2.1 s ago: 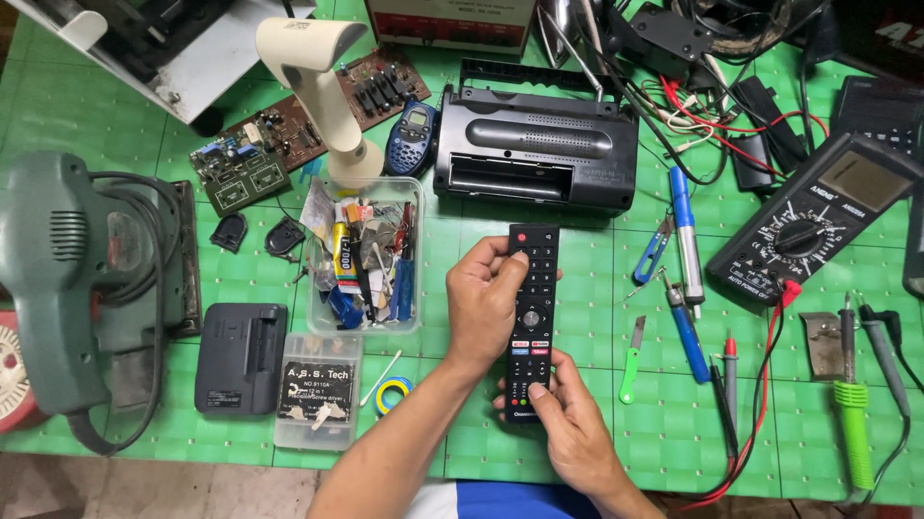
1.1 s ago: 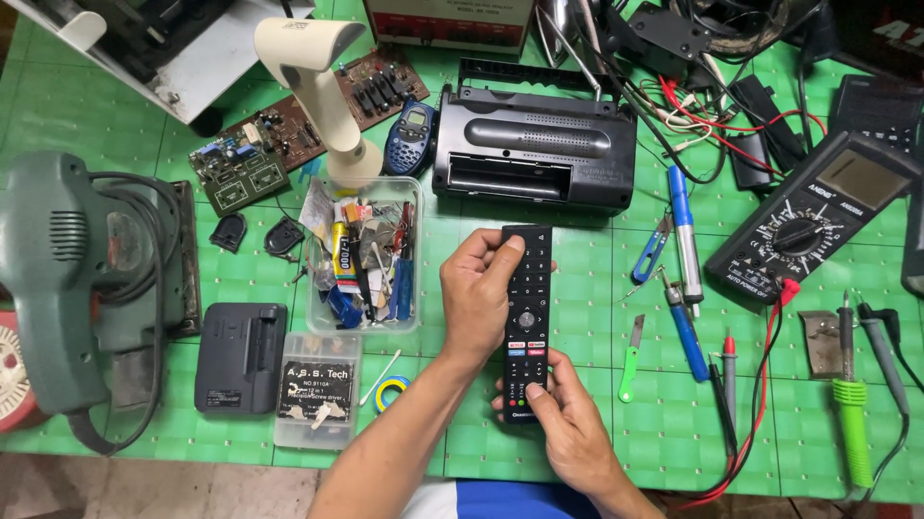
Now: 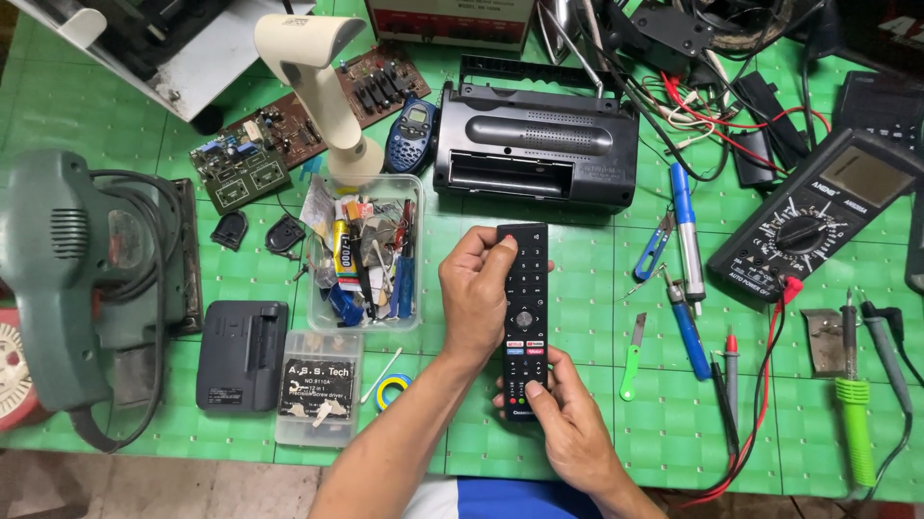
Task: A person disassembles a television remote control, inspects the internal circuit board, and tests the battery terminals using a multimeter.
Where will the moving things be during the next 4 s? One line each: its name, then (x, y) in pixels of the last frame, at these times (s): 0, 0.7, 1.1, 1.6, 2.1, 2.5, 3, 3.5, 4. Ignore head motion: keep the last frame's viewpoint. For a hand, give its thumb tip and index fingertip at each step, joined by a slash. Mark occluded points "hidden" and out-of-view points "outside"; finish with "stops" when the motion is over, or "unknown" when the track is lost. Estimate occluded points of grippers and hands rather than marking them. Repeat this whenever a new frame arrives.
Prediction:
black TV remote control: (523, 321) (525, 322) (524, 323) (522, 323) (526, 324) (525, 324) (541, 326) (559, 315) (564, 320)
left hand: (511, 240)/(516, 253) (530, 251)/(527, 243) (534, 247)/(528, 242) (537, 252)/(523, 247) (538, 249)/(527, 251) (534, 245)/(523, 252) (554, 255)/(546, 249) (546, 253)/(558, 235) (556, 261)/(570, 233)
right hand: (531, 382)/(520, 355) (529, 381)/(520, 358) (528, 381)/(520, 356) (528, 383)/(518, 358) (529, 382)/(520, 357) (529, 383)/(519, 359) (566, 323)/(561, 290) (578, 258)/(558, 268) (590, 270)/(566, 276)

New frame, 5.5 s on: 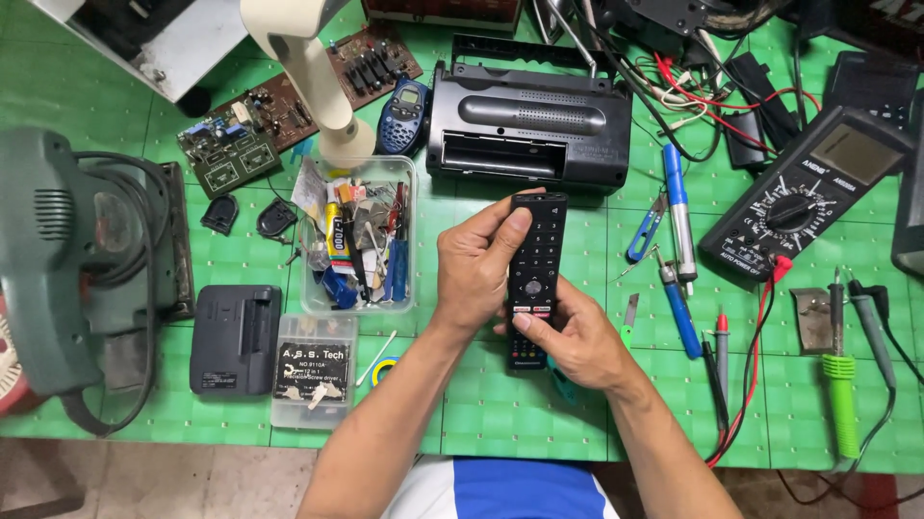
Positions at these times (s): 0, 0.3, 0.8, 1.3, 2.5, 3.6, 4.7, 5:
black TV remote control: (533, 283) (534, 286) (537, 290) (544, 290) (532, 292) (526, 283) (552, 281) (544, 284)
left hand: (528, 217)/(540, 197) (526, 213)/(537, 194) (541, 220)/(553, 200) (533, 218)/(550, 190) (517, 204)/(536, 195) (503, 198)/(519, 185) (535, 258)/(565, 236) (529, 249)/(552, 221)
right hand: (511, 322)/(509, 304) (535, 294)/(523, 273) (562, 231)/(562, 197) (566, 221)/(567, 205) (555, 282)/(531, 270) (526, 332)/(515, 299) (541, 318)/(542, 279) (533, 327)/(532, 295)

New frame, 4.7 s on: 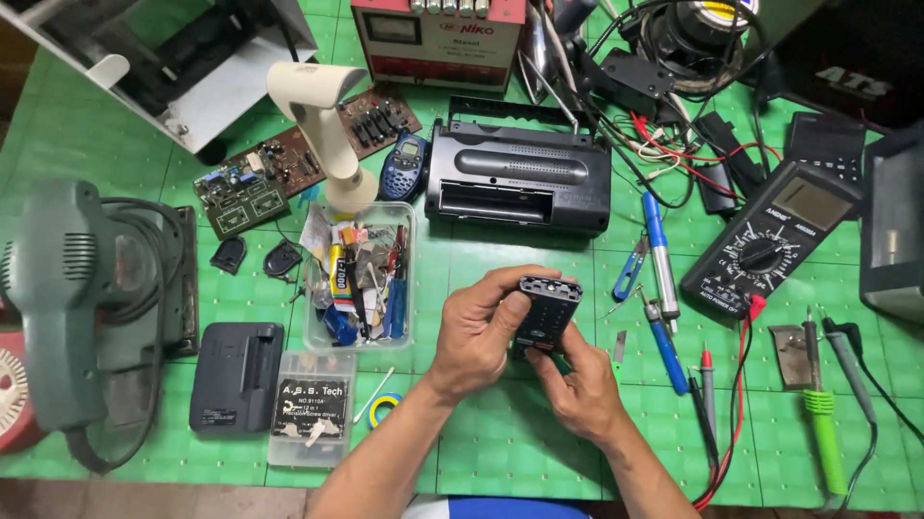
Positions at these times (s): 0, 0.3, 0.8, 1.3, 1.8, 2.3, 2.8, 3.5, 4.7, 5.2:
black TV remote control: (543, 317) (535, 320) (519, 338) (519, 345) (509, 329) (495, 312) (498, 314) (530, 346) (513, 307) (499, 308)
red AAA battery: hidden hidden hidden hidden hidden hidden hidden hidden (555, 375) (523, 380)
left hand: (525, 296)/(552, 276) (520, 288)/(540, 262) (501, 257)/(518, 253) (498, 255)/(513, 253) (475, 241)/(488, 245) (442, 226)/(435, 273) (445, 228)/(439, 273) (500, 256)/(518, 262) (463, 254)/(511, 226) (466, 238)/(519, 218)
right hand: (534, 353)/(534, 316) (526, 361)/(525, 331) (515, 382)/(508, 363) (514, 389)/(507, 371) (517, 385)/(502, 369) (532, 413)/(517, 395) (533, 411)/(521, 398) (554, 340)/(527, 329) (516, 363)/(544, 314) (545, 396)/(543, 353)

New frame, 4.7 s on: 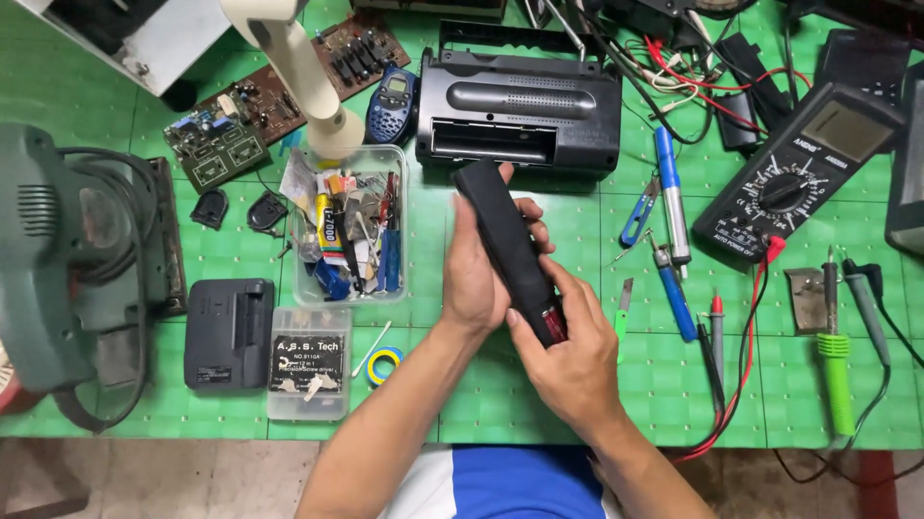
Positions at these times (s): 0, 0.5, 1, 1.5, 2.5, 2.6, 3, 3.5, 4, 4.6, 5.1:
black TV remote control: (511, 254) (496, 255) (497, 256) (500, 255) (507, 258) (506, 258) (484, 251) stops
red AAA battery: hidden (512, 332) (510, 334) (513, 335) (519, 322) (524, 322) (545, 297) hidden hidden (516, 308) (516, 308)
red AAA battery: (556, 324) (522, 330) (519, 332) (522, 333) (514, 328) (513, 328) (510, 325) (508, 325) (510, 326) (509, 326) (516, 322)
left hand: (455, 197)/(509, 165) (458, 180)/(517, 156) (463, 179)/(520, 157) (472, 184)/(523, 158) (489, 191)/(529, 168) (487, 190)/(527, 167) (450, 175)/(500, 152) (447, 174)/(498, 150) (457, 177)/(506, 156) stops
right hand: (515, 313)/(545, 260) (546, 346)/(543, 301) (531, 357)/(531, 324) (521, 357)/(518, 319) (506, 331)/(518, 327) (514, 332)/(529, 328) (538, 306)/(552, 294) (517, 296)/(517, 287) (524, 340)/(521, 342) (524, 362)/(515, 348) (526, 351)/(513, 352)

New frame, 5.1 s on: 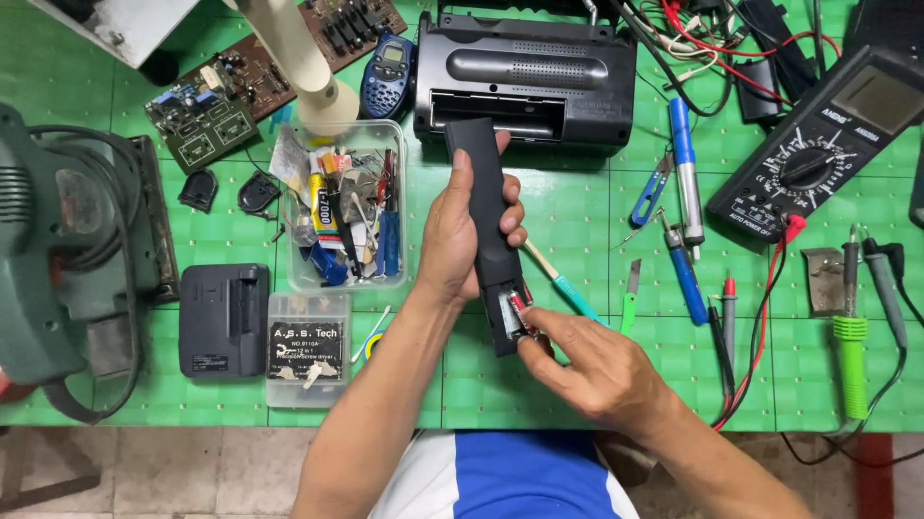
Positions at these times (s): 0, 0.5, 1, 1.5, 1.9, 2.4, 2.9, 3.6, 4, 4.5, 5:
black TV remote control: (488, 238) (488, 237) (485, 236) (493, 243) (501, 247) (502, 249) (496, 228) (492, 208) (503, 214) (505, 224) (532, 247)
red AAA battery: (521, 308) (536, 296) (579, 262) (575, 268) (575, 268) (575, 268) (575, 268) (575, 268) hidden hidden hidden
left hand: (462, 154)/(507, 137) (455, 156)/(505, 134) (442, 156)/(490, 133) (453, 160)/(521, 133) (466, 165)/(530, 139) (468, 167)/(534, 141) (442, 174)/(472, 138) (483, 198)/(493, 156) (516, 253)/(512, 197) (534, 257)/(520, 196) (513, 190)/(541, 235)
right hand: (531, 340)/(518, 340) (553, 315)/(544, 304) (590, 276)/(583, 266) (564, 291)/(534, 285) (544, 287)/(530, 316) (541, 290)/(525, 312) (509, 289)/(533, 248) (523, 251)/(540, 204) (491, 230)/(504, 185) (502, 244)/(508, 207) (484, 232)/(511, 213)

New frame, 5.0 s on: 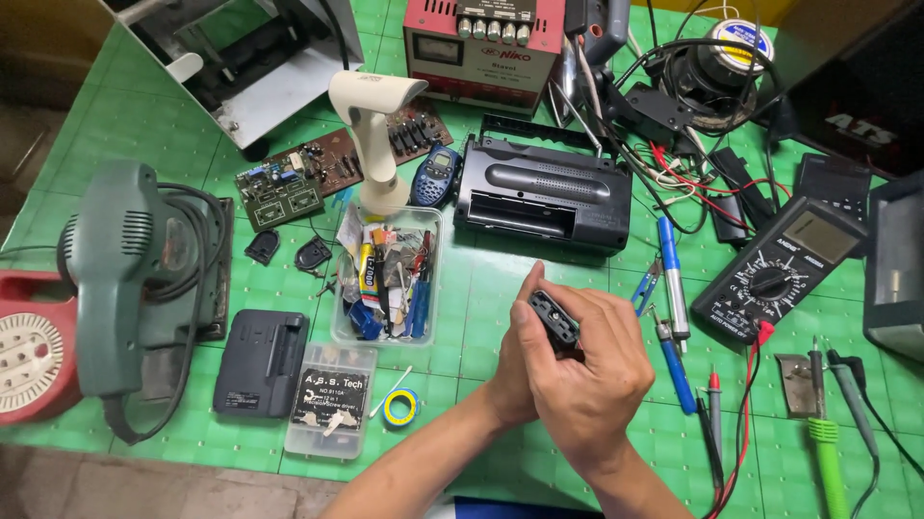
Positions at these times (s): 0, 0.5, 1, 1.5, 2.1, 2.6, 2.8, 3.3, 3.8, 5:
black TV remote control: (554, 320) (554, 328) (545, 318) (543, 319) (540, 297) (566, 333) (571, 333) (570, 331) (561, 337) (523, 316)
left hand: (537, 274)/(558, 312) (536, 276)/(618, 305) (547, 338)/(524, 273) (556, 343)/(525, 275) (540, 285)/(538, 249) (565, 301)/(566, 272) (549, 287)/(564, 275) (553, 286)/(570, 300) (531, 276)/(544, 263) (522, 270)/(537, 279)
right hand: (523, 302)/(545, 290) (525, 304)/(541, 293) (538, 331)/(547, 289) (536, 329)/(543, 289) (557, 337)/(565, 306) (589, 331)/(584, 320) (599, 329)/(585, 323) (595, 326)/(584, 329) (581, 338)/(576, 337) (605, 327)/(588, 312)

